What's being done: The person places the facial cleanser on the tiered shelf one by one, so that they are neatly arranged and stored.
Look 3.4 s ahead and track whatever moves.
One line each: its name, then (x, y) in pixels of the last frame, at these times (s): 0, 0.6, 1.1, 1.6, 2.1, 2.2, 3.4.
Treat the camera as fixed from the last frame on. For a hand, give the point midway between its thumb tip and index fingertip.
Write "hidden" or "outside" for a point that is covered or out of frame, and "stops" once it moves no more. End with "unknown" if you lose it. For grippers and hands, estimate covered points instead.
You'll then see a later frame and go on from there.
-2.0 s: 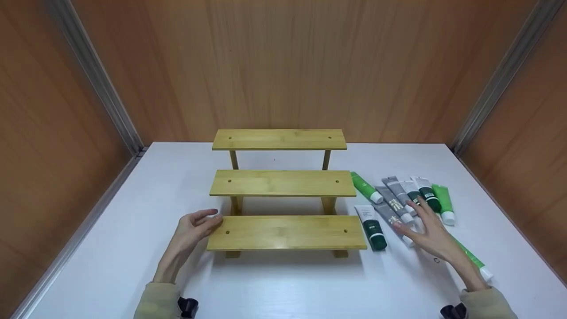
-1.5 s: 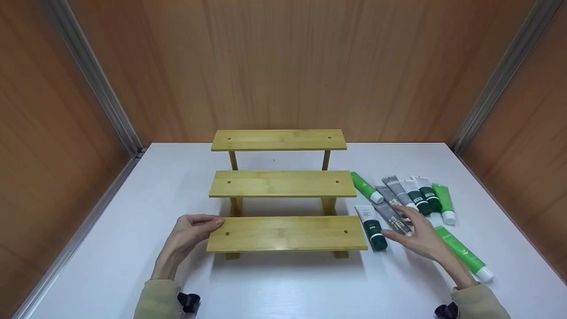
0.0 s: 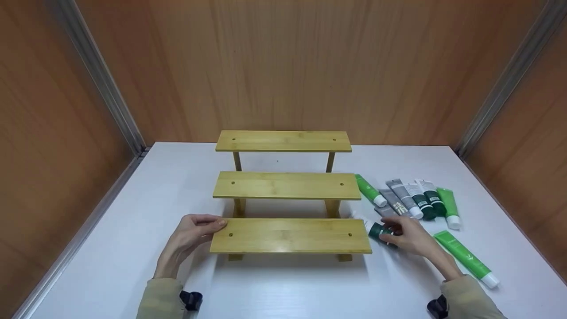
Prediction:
white and dark green cleanser tube: (376, 230) (374, 228) (377, 221) (379, 214) (381, 208) (381, 206) (374, 170)
right hand: (375, 230) (376, 230) (378, 226) (381, 221) (381, 216) (381, 214) (371, 174)

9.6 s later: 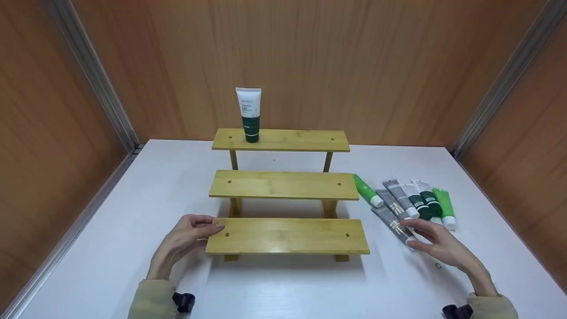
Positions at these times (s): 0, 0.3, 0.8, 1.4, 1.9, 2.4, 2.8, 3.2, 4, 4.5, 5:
gray cleanser tube with white cap: (395, 227) (395, 227) (396, 229) (396, 238) (394, 242) (393, 242) (392, 240) (393, 238) (394, 222) (394, 212) (390, 200)
right hand: (398, 233) (396, 238) (398, 241) (403, 244) (401, 247) (400, 251) (400, 249) (403, 245) (401, 235) (398, 224) (391, 212)

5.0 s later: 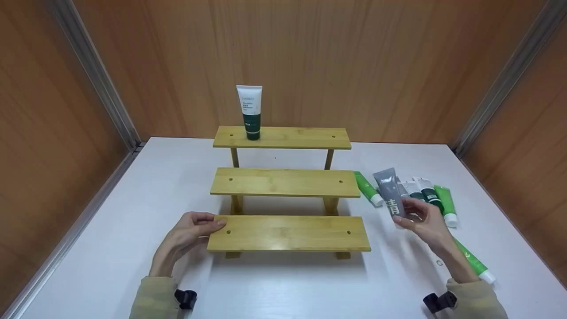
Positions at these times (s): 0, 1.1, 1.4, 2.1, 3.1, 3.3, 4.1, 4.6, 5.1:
gray cleanser tube with white cap: (392, 198) (375, 171) (368, 162) (351, 141) (320, 121) (314, 120) (296, 113) stops
right hand: (392, 209) (367, 183) (359, 175) (340, 155) (311, 136) (306, 134) (291, 126) stops

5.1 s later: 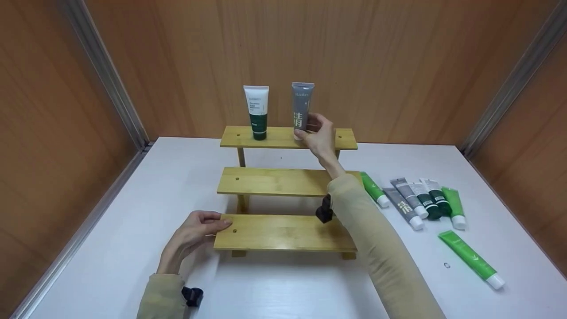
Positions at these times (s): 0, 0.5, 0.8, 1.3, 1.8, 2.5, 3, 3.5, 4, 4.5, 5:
bright green cleanser tube with white cap: (375, 190) (375, 190) (375, 190) (375, 190) (375, 190) (375, 190) (377, 192) (381, 203) (382, 205) (388, 218) (386, 217)
right hand: (296, 124) (304, 127) (320, 135) (361, 155) (382, 183) (378, 200) (377, 205) (382, 213) (379, 214) (386, 213) (382, 215)

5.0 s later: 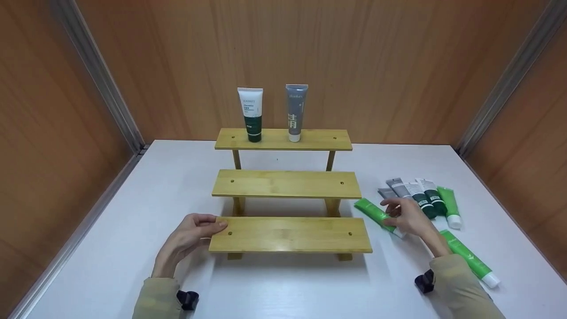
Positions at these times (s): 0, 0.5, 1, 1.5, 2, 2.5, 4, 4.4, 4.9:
bright green cleanser tube with white cap: (379, 217) (378, 216) (378, 215) (378, 206) (376, 197) (377, 188) (377, 165) (371, 152) (360, 135)
right hand: (377, 215) (375, 218) (375, 217) (375, 209) (374, 198) (375, 190) (372, 167) (365, 154) (354, 139)

